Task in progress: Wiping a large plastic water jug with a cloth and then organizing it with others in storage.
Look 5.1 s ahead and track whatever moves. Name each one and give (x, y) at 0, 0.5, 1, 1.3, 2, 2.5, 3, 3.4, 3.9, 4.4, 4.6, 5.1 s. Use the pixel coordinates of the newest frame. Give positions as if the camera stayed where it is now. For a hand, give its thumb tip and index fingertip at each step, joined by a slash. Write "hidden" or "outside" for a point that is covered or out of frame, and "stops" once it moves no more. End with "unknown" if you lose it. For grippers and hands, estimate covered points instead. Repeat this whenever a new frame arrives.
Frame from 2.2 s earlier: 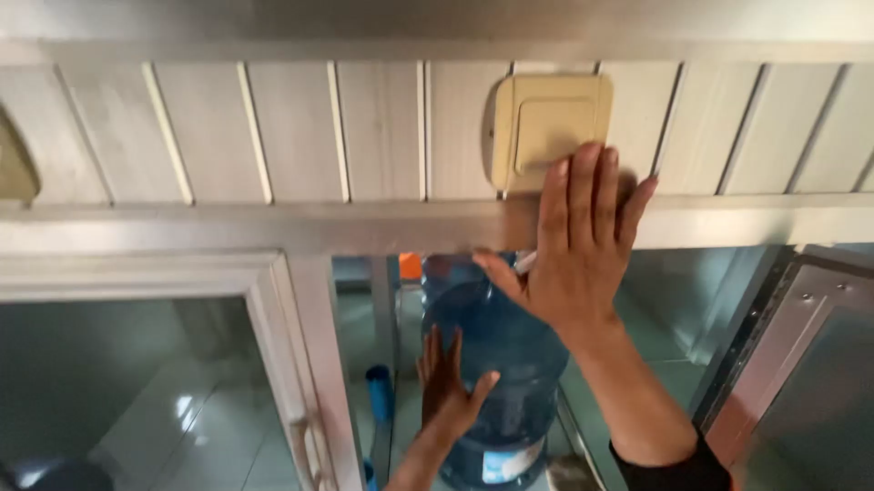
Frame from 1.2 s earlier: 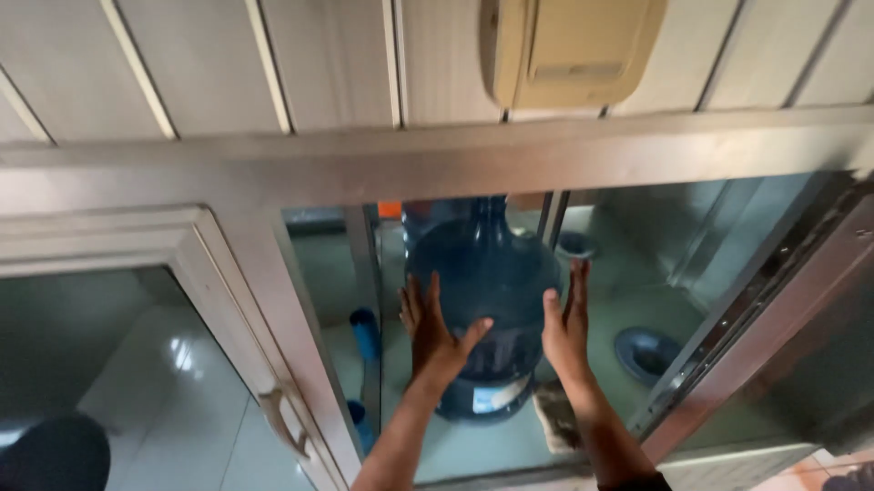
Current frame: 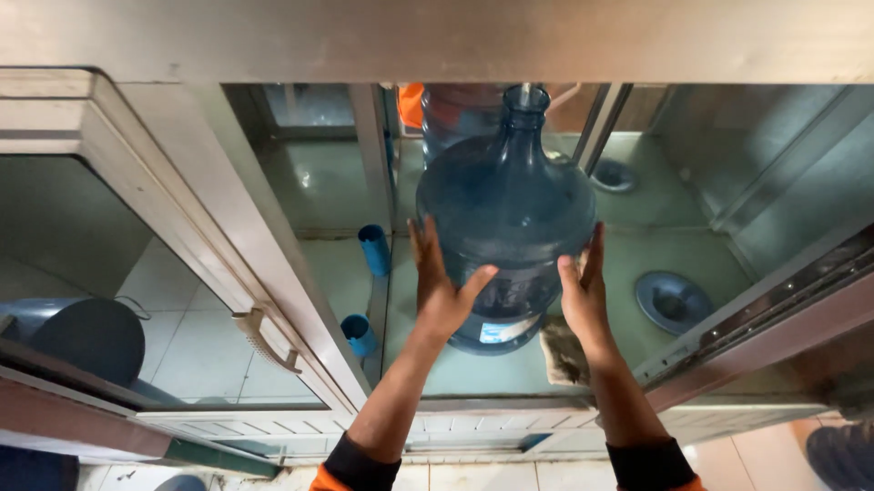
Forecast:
brown wiping cloth: (564, 353) (565, 336) (563, 332) (561, 331) (563, 331) (564, 331) (519, 366) (424, 347) (399, 317) (516, 350) (549, 344) (513, 387)
left hand: (498, 266)/(430, 214) (418, 345)/(422, 333) (425, 348)/(429, 344) (429, 349)/(432, 343) (435, 350)/(433, 344) (435, 349)/(434, 342) (432, 348)/(431, 342) (418, 363)/(414, 341) (421, 377)/(393, 341) (415, 371)/(405, 342) (422, 369)/(413, 341) (517, 406)/(514, 369)
right hand: (559, 247)/(601, 218) (543, 360)/(561, 332) (542, 359)/(564, 328) (542, 356)/(564, 331) (544, 356)/(564, 331) (552, 354)/(561, 332) (513, 391)/(507, 377) (419, 382)/(417, 354) (397, 341)/(399, 333) (532, 368)/(493, 357) (544, 358)/(554, 351) (535, 369)/(514, 376)

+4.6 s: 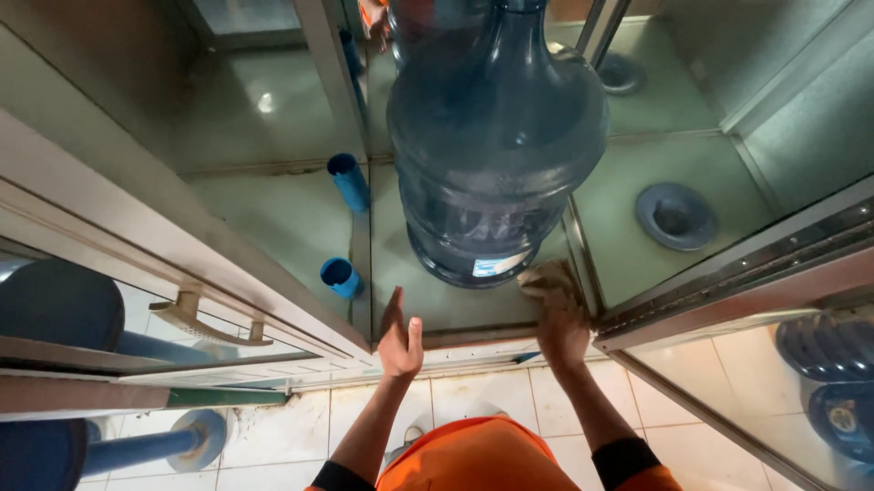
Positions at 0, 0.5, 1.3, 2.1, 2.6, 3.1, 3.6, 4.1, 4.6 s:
brown wiping cloth: (549, 284) (514, 338) (542, 354) (537, 138) (573, 66) (547, 127) (487, 142) (492, 163) (476, 149)
left hand: (415, 319)/(403, 290) (519, 358)/(516, 321) (529, 268)/(539, 243) (515, 117)/(472, 52) (518, 100)/(473, 39) (516, 102)/(475, 38) (356, 77)/(363, 38) (445, 120)/(408, 77) (475, 119)/(436, 81)
right hand: (544, 298)/(554, 289) (537, 317)/(514, 322) (569, 293)/(552, 276) (510, 128)/(558, 86) (541, 18)/(536, 46) (545, 108)/(567, 68) (427, 182)/(425, 135) (581, 75)/(576, 49) (564, 93)/(548, 64)

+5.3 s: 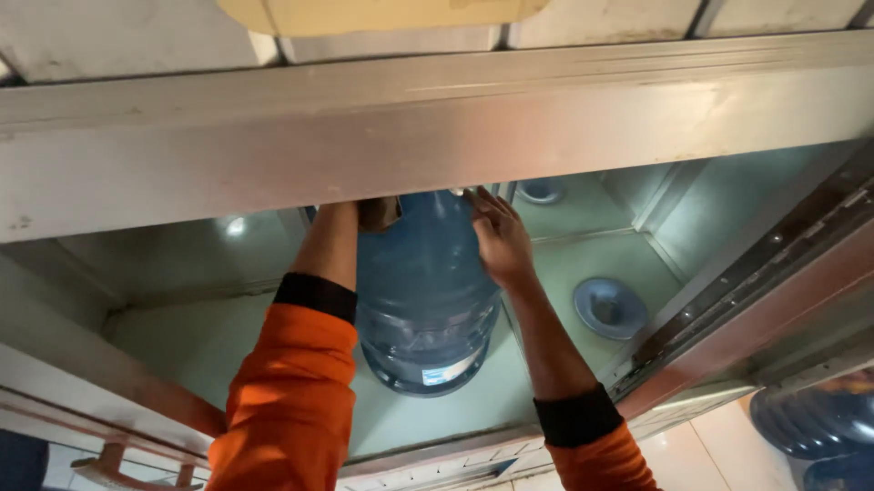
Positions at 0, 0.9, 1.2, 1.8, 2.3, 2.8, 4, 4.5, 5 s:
brown wiping cloth: (378, 213) (388, 245) (408, 271) (409, 284) (420, 268) (440, 274) (465, 278) (500, 205) (517, 302)
left hand: (412, 161)/(415, 160) (381, 205)/(364, 189) (400, 247)/(360, 215) (409, 261)/(361, 225) (437, 261)/(400, 211) (487, 281)/(474, 235) (434, 224)/(395, 179) stops
right hand: (477, 217)/(461, 208) (483, 208)/(468, 186) (484, 205)/(475, 184) (481, 206)/(480, 185) (486, 207)/(481, 184) (511, 189)/(502, 184) (477, 248)/(488, 216) (461, 172)/(482, 176) (486, 291)/(521, 237)

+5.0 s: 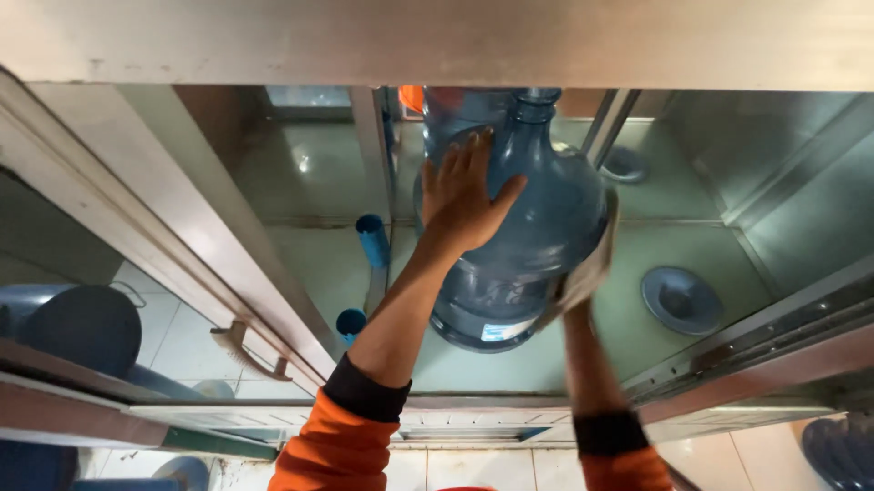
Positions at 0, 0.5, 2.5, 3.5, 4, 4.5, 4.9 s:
brown wiping cloth: (587, 270) (577, 290) (514, 314) (569, 303) (529, 334) (471, 329) (420, 279)
right hand: (556, 254)/(602, 205) (564, 262)/(591, 227) (462, 326)/(466, 317) (542, 305)/(555, 271) (469, 338)/(514, 324) (438, 351)/(446, 342) (428, 349)/(437, 331)

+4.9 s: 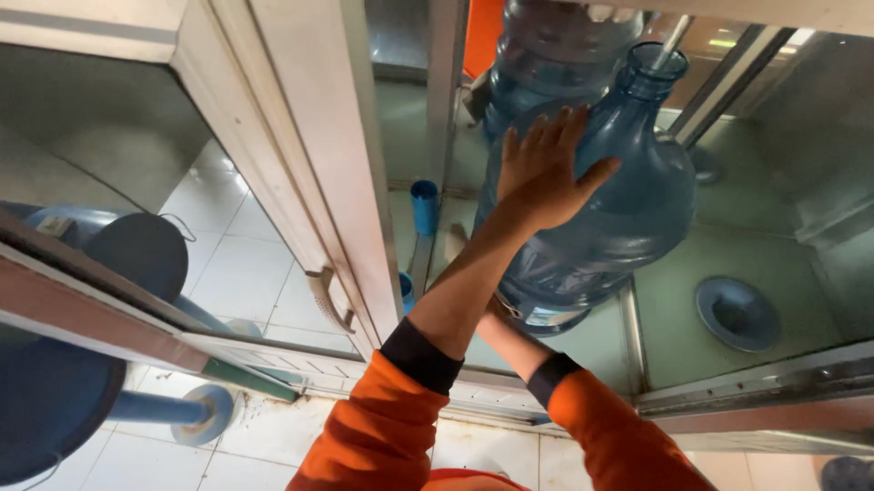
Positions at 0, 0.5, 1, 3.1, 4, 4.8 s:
brown wiping cloth: (460, 252) (546, 332) (602, 309) (499, 277) (616, 295) (667, 172)
right hand: (458, 323)/(470, 307) (517, 335)/(542, 339) (567, 315)/(585, 305) (472, 270)/(473, 267) (567, 297)/(615, 280) (652, 140)/(647, 129)

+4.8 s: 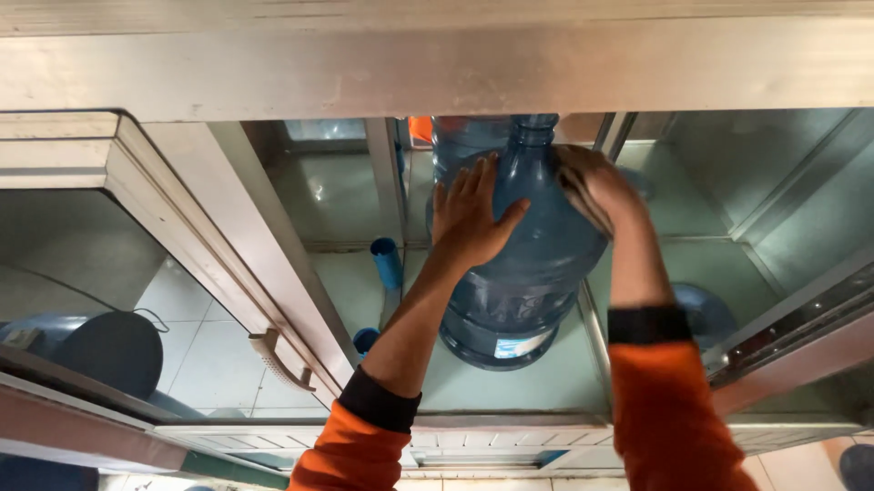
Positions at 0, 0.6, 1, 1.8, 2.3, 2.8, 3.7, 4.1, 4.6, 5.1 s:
brown wiping cloth: (580, 191) (555, 221) (485, 201) (480, 184) (435, 164) (425, 252) (487, 355) (561, 356) (568, 339) (582, 334)
left hand: (528, 198)/(493, 153) (501, 182)/(473, 163) (424, 207)/(404, 189) (493, 166)/(474, 152) (467, 170)/(463, 172) (408, 240)/(434, 257) (517, 344)/(503, 352) (598, 343)/(587, 330) (493, 367)/(492, 366) (453, 370)/(450, 368)
right hand: (560, 167)/(555, 158) (505, 239)/(511, 227) (438, 222)/(435, 197) (567, 196)/(568, 173) (568, 199)/(566, 175) (575, 198)/(571, 172) (581, 200)/(573, 172) (590, 200)/(583, 175) (531, 357)/(561, 336) (577, 349)/(592, 331)

